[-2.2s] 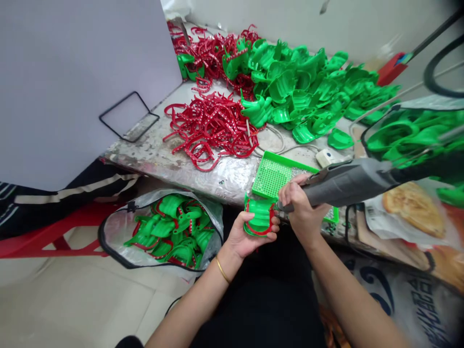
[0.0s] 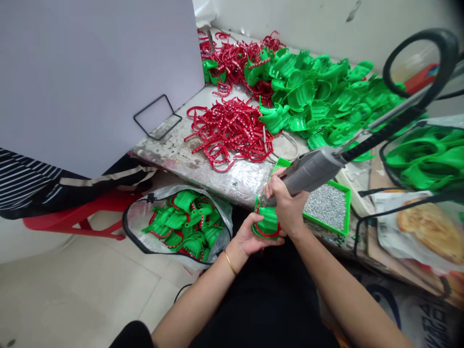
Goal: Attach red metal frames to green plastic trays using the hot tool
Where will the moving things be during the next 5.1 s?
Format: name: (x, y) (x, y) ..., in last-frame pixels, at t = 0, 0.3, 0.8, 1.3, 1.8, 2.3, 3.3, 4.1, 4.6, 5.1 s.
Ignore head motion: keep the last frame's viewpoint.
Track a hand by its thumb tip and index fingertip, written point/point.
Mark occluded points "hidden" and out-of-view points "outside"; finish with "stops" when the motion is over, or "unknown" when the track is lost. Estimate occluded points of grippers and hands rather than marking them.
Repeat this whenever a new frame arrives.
gray corded electric screwdriver tool: (308, 174) (305, 176) (333, 151) (312, 159) (324, 156) (333, 160) (312, 161) (330, 162) (329, 211) (328, 214)
right hand: (272, 177)/(274, 177) (268, 179)/(272, 178) (297, 154)/(298, 154) (284, 161)/(286, 160) (292, 158)/(293, 158) (296, 163)/(297, 161) (284, 164)/(286, 165) (294, 164)/(299, 163) (285, 210)/(287, 206) (284, 211)/(287, 209)

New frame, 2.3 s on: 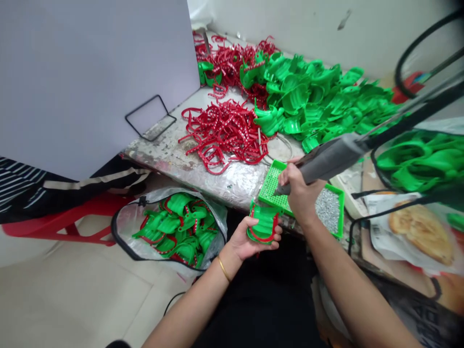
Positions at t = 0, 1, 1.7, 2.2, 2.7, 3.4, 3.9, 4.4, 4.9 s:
gray corded electric screwdriver tool: (326, 162) (309, 166) (331, 164) (332, 212) (333, 215) (334, 230) (338, 209) (361, 167) (389, 143)
green plastic tray with red trim: (263, 221) (262, 221) (261, 220) (261, 223) (262, 223) (260, 224) (256, 223) (193, 223) (197, 225)
left hand: (258, 222)/(279, 221) (256, 222)/(279, 221) (256, 222)/(279, 221) (259, 224)/(269, 218) (259, 224)/(270, 217) (259, 223)/(272, 218) (259, 231)/(268, 224) (191, 245)/(193, 218) (263, 156)/(266, 140)
right hand: (290, 165)/(291, 164) (278, 166)/(281, 168) (288, 167)/(293, 166) (280, 213)/(281, 210) (278, 215)/(281, 213) (278, 221)/(282, 221) (293, 209)/(299, 201) (331, 154)/(342, 151) (363, 149)/(371, 135)

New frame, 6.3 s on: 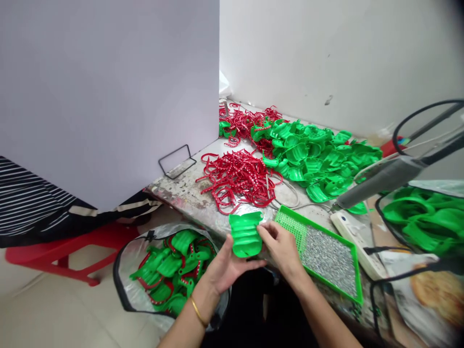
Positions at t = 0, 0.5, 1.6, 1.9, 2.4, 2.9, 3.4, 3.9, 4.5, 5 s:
gray corded electric screwdriver tool: (381, 182) (381, 182) (381, 182) (381, 182) (381, 182) (381, 182) (381, 182) (381, 182) (381, 182) (370, 185)
curved green plastic tray: (246, 234) (235, 242) (255, 251) (257, 252) (257, 253) (258, 254) (258, 254) (256, 262) (272, 275) (276, 274)
red U-shaped toothed frame: hidden hidden (261, 262) (263, 266) (265, 269) (263, 267) (263, 265) (258, 275) (273, 289) (277, 288)
left hand: (233, 231)/(253, 228) (233, 240)/(246, 235) (254, 256)/(269, 251) (257, 268)/(270, 254) (254, 272)/(275, 265) (273, 288)/(276, 257) (273, 283)/(274, 256) (258, 271)/(275, 261) (267, 275)/(292, 274) (272, 277)/(297, 278)
right hand: (259, 227)/(259, 235) (258, 207)/(257, 207) (273, 249)/(271, 245) (273, 252)/(271, 250) (272, 255)/(270, 253) (272, 258)/(271, 257) (272, 258)/(271, 258) (272, 263)/(279, 252) (359, 215)/(401, 208) (336, 198)/(335, 188)

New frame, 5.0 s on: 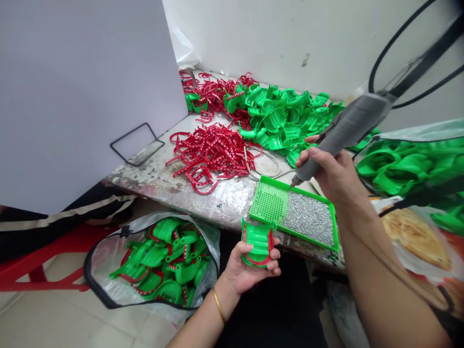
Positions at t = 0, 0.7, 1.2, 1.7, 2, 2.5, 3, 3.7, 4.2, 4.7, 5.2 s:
gray corded electric screwdriver tool: (344, 133) (284, 169) (276, 171) (290, 169) (311, 196) (307, 202) (305, 207) (278, 171) (276, 174) (268, 186) (260, 192)
left hand: (252, 246)/(277, 242) (249, 245)/(273, 243) (247, 244)/(272, 242) (247, 243)/(271, 242) (248, 243)/(271, 241) (250, 244)/(271, 241) (246, 241)/(271, 240) (245, 243)/(272, 244) (245, 242)/(272, 243) (246, 244)/(269, 242) (246, 244)/(263, 243)
right hand: (309, 152)/(308, 142) (263, 176)/(264, 173) (259, 178)/(261, 176) (272, 176)/(274, 172) (282, 200)/(285, 194) (278, 204)/(281, 200) (277, 209)/(281, 204) (261, 179)/(261, 176) (260, 180)/(261, 177) (254, 190)/(258, 185) (246, 198)/(249, 193)

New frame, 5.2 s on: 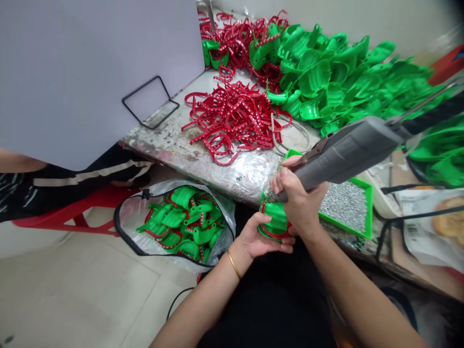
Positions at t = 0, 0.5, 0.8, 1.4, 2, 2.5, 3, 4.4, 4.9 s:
gray corded electric screwdriver tool: (341, 158) (339, 164) (409, 114) (334, 135) (345, 131) hidden hidden hidden outside
curved green plastic tray: (275, 218) (274, 219) (277, 217) (278, 218) (278, 216) (276, 219) (276, 218) (214, 226) (201, 221)
red U-shaped toothed frame: (275, 229) (274, 229) (277, 228) (278, 230) (278, 228) (276, 230) (276, 230) (218, 236) (202, 229)
left hand: (271, 220)/(289, 221) (271, 220)/(288, 222) (273, 218)/(298, 221) (273, 220)/(299, 222) (271, 220)/(299, 222) (273, 222)/(292, 222) (273, 222)/(288, 219) (212, 228)/(217, 224) (203, 222)/(189, 201)
right hand: (282, 171)/(286, 165) (280, 174)/(284, 168) (310, 143)/(315, 134) (293, 147)/(294, 143) (297, 145)/(300, 140) (309, 196)/(316, 186) (304, 211)/(308, 203) unknown

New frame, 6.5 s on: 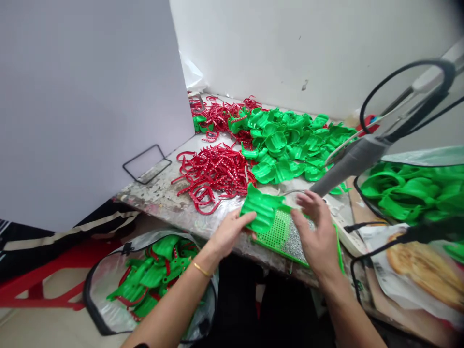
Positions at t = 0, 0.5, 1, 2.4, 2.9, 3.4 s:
curved green plastic tray: (261, 209) (234, 254) (231, 250) (246, 259) (254, 271) (253, 275)
red U-shaped toothed frame: hidden hidden (247, 182) (253, 260) (261, 284) (261, 288)
left hand: (257, 214)/(262, 218) (232, 250)/(249, 247) (233, 251)/(245, 250) (243, 260)/(258, 255) (249, 289)/(268, 264) (251, 300)/(267, 262)
right hand: (295, 215)/(304, 197) (250, 218)/(245, 210) (250, 191)/(249, 189) (266, 256)/(264, 241) (273, 265)/(270, 262) (270, 272)/(269, 269)

